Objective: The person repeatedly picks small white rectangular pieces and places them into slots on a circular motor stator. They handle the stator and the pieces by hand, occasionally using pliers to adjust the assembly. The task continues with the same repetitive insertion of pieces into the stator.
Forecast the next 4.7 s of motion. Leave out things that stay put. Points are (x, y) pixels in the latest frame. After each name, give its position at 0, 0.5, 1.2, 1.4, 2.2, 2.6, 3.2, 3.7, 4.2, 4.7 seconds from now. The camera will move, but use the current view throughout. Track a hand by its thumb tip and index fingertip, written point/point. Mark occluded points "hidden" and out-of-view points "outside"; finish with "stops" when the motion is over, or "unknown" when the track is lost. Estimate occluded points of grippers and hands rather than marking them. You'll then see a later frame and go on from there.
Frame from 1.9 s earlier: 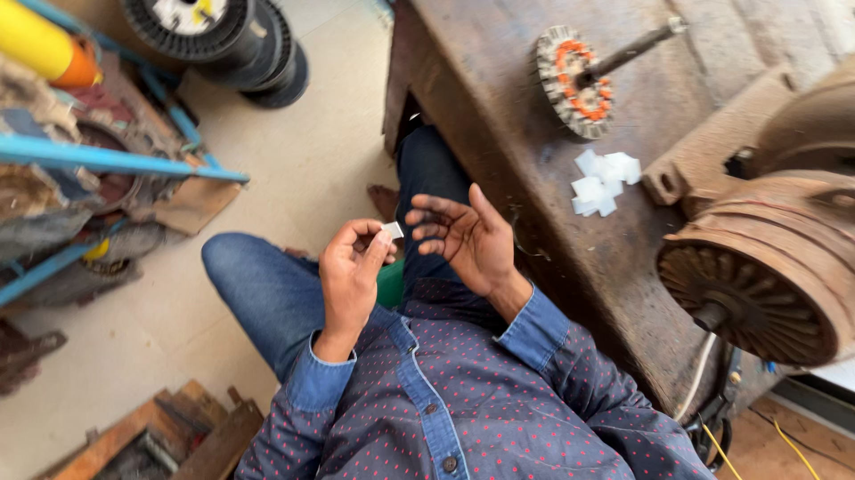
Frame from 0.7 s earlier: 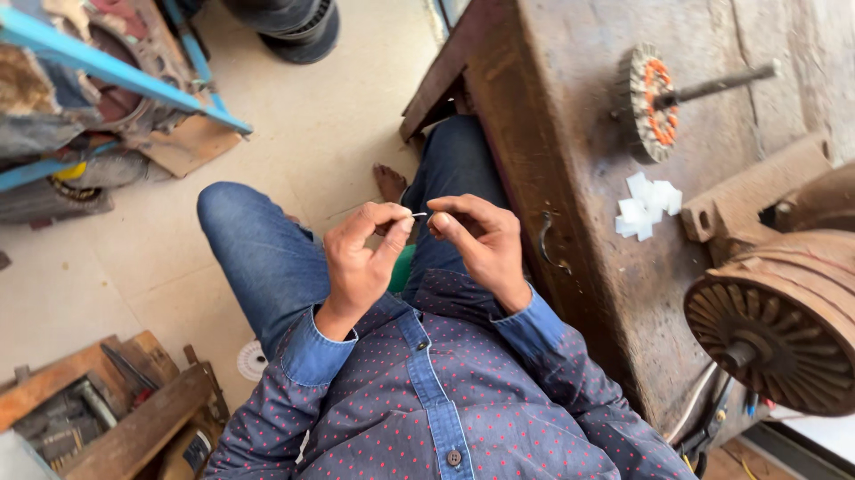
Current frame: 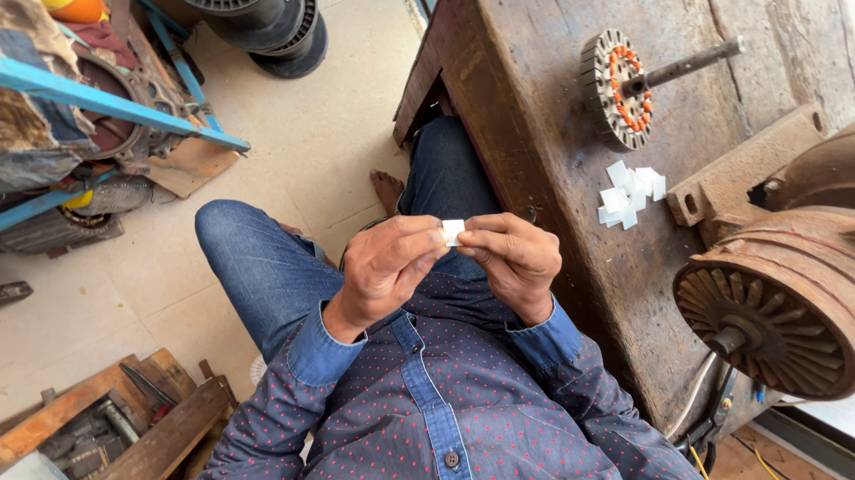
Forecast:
circular motor stator with shaft: (619, 91) (619, 91) (619, 91) (619, 91) (619, 91) (619, 91) (619, 91) (619, 91) (625, 94) (285, 239)
small white insulation piece: (453, 232) (482, 242) (547, 231) (549, 220) (536, 240) (540, 234) (570, 224) (586, 212) (595, 209) (351, 211)
left hand: (446, 249)/(440, 235) (472, 262)/(473, 248) (533, 248)/(540, 234) (536, 232)/(541, 225) (531, 252)/(533, 239) (535, 244)/(535, 234) (566, 227)/(571, 221) (634, 161)/(634, 105) (684, 18)/(638, 31) (197, 214)/(232, 225)
right hand: (459, 246)/(464, 231) (481, 262)/(493, 244) (543, 245)/(558, 232) (545, 234)/(559, 224) (536, 249)/(548, 241) (540, 248)/(549, 237) (557, 236)/(569, 208) (584, 226)/(595, 209) (591, 223)/(605, 207) (358, 221)/(354, 204)

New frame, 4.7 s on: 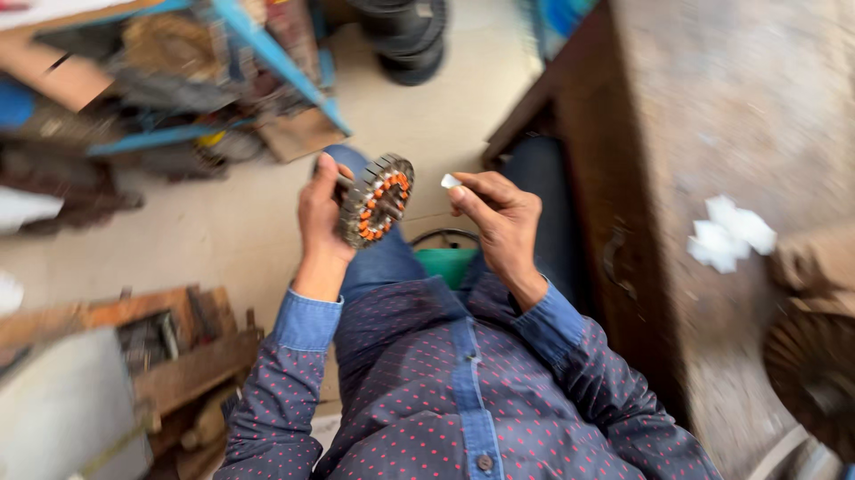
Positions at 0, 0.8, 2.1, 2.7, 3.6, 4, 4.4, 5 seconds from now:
circular motor stator with shaft: (378, 200) (361, 232) (350, 245) (354, 246) (349, 243) (351, 242) (347, 241) (360, 262)
small white insulation piece: (450, 181) (361, 213) hidden hidden hidden hidden hidden hidden
left hand: (320, 153)/(341, 173) (308, 198)/(332, 210) (323, 192)/(342, 211) (321, 190)/(317, 195) (344, 252)/(334, 230) (343, 253)/(333, 240) (344, 254)/(326, 235) (361, 278)/(338, 270)
right hand: (455, 192)/(454, 177) (366, 217)/(364, 212) (348, 254)/(354, 238) (355, 254)/(351, 214) (362, 252)/(343, 206) (365, 243)/(347, 191) (361, 244)/(348, 209) (376, 272)/(370, 249)

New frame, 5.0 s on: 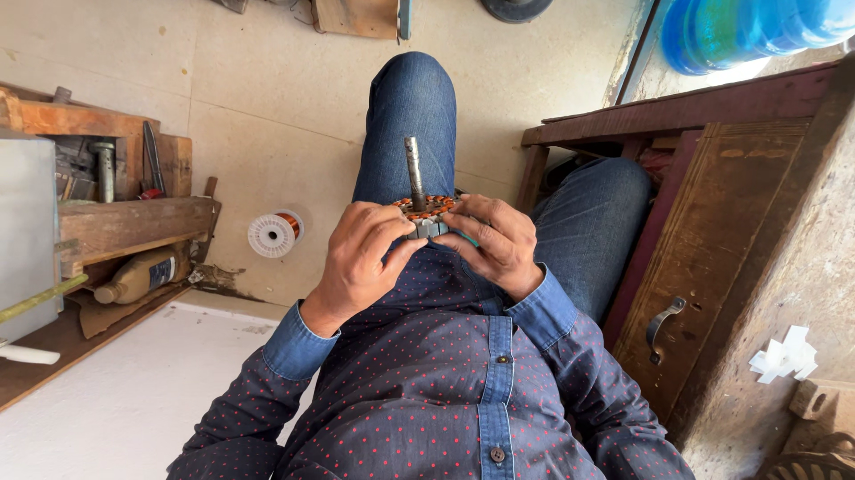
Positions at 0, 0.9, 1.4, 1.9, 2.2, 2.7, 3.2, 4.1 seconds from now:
circular motor stator with shaft: (423, 219) (419, 208) (421, 207) (601, 233) outside outside outside outside
left hand: (421, 238)/(408, 224) (412, 220)/(409, 197) (409, 220)/(404, 197) (561, 219)/(586, 205) outside outside outside outside
right hand: (435, 237)/(448, 213) (434, 219)/(438, 192) (436, 216)/(444, 189) (599, 269)/(647, 239) (816, 350)/outside (778, 332)/(810, 334) (795, 337)/(813, 344) (680, 428)/(688, 407)

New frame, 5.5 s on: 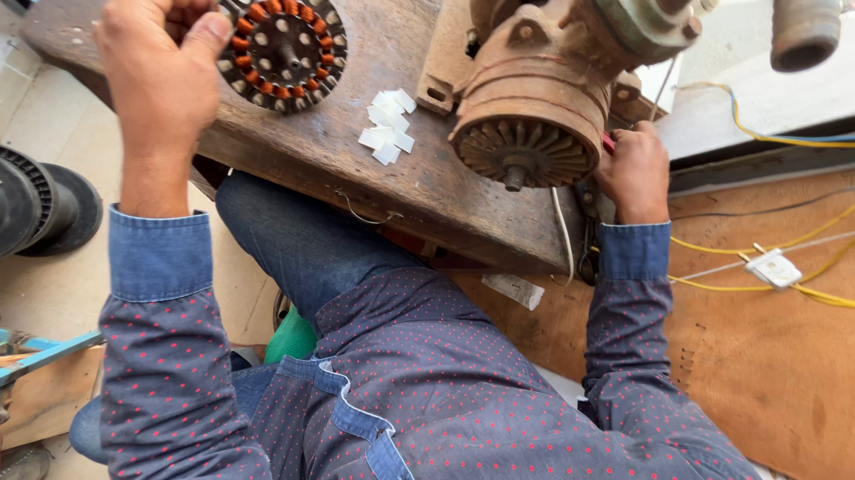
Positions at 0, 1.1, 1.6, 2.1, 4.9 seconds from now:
circular motor stator with shaft: (281, 48) (268, 48) (273, 50) (277, 50) (303, 38)
red-handled pliers: (609, 141) (613, 160) (618, 164) hidden (358, 70)
left hand: (218, 19)/(221, 13) (203, 25)/(200, 16) (208, 26)/(194, 20) (215, 26)/(200, 26) outside
right hand: (604, 145)/(611, 139) (592, 140)/(602, 122) (626, 137)/(641, 137) unknown

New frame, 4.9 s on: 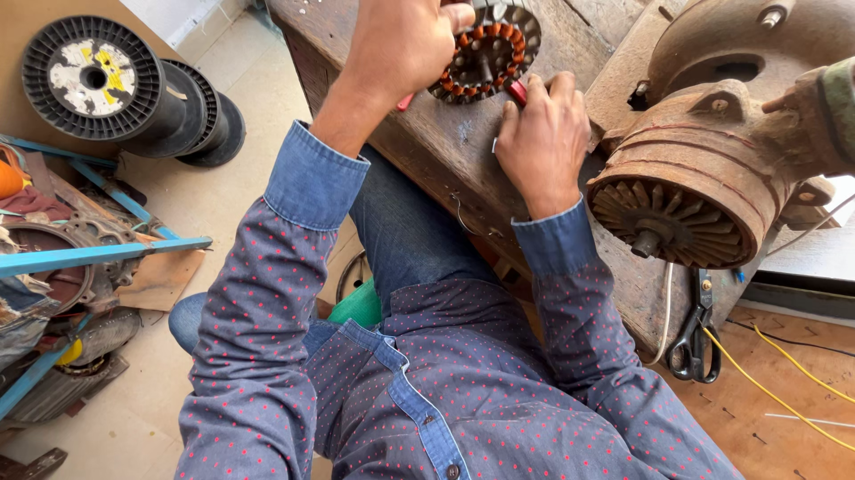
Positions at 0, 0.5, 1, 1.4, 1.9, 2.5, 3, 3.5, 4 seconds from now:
small white insulation piece: hidden hidden hidden (393, 207) (362, 240) (370, 258) (370, 265) (377, 263) (392, 251)
red-handled pliers: (513, 89) (498, 89) (458, 90) stops
right hand: (510, 104)/(533, 81) (502, 106)/(518, 97) (515, 132)/(508, 110) (405, 208)/(396, 198) (379, 242)/(372, 231) (386, 272)/(381, 260) (384, 277)/(381, 258) (388, 272)/(385, 258) (403, 258)/(404, 248)

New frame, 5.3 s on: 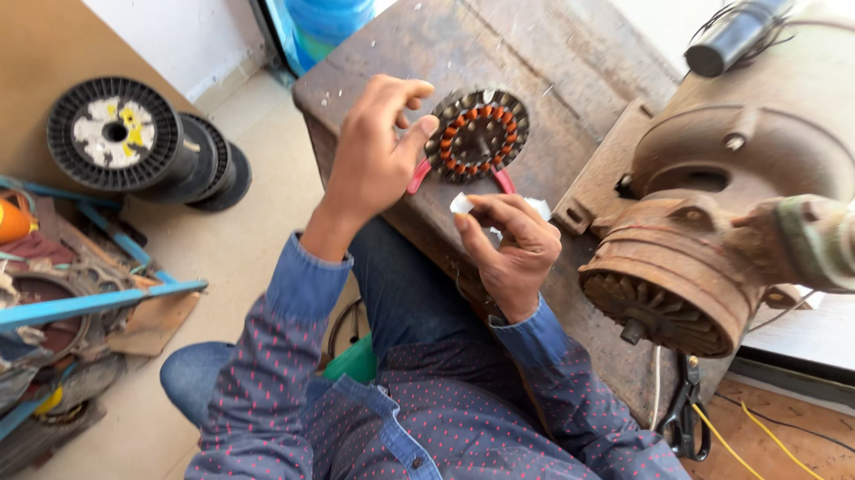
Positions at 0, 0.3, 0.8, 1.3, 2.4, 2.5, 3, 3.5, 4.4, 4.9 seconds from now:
circular motor stator with shaft: (477, 135) (478, 140) (489, 136) (489, 139) (492, 152) (490, 155) (486, 154) (485, 157) (493, 203) (494, 201)
small white insulation piece: (461, 204) (494, 141) (485, 141) hidden hidden hidden hidden hidden hidden hidden
left hand: (429, 120)/(427, 91) (450, 118)/(452, 102) (463, 151)/(463, 129) (467, 155)/(468, 134) (469, 166)/(476, 139) (468, 166)/(474, 139) (466, 165)/(470, 139) (479, 174)/(473, 143) (479, 233)/(494, 205) (492, 235)/(507, 201)
right hand: (461, 213)/(474, 197) (490, 148)/(503, 138) (485, 145)/(494, 146) (482, 150)/(494, 149) (482, 160)/(502, 152) (479, 165)/(517, 136) (489, 167)/(504, 134) (489, 167)/(511, 128) (501, 231)/(515, 212) (507, 227)/(520, 207)

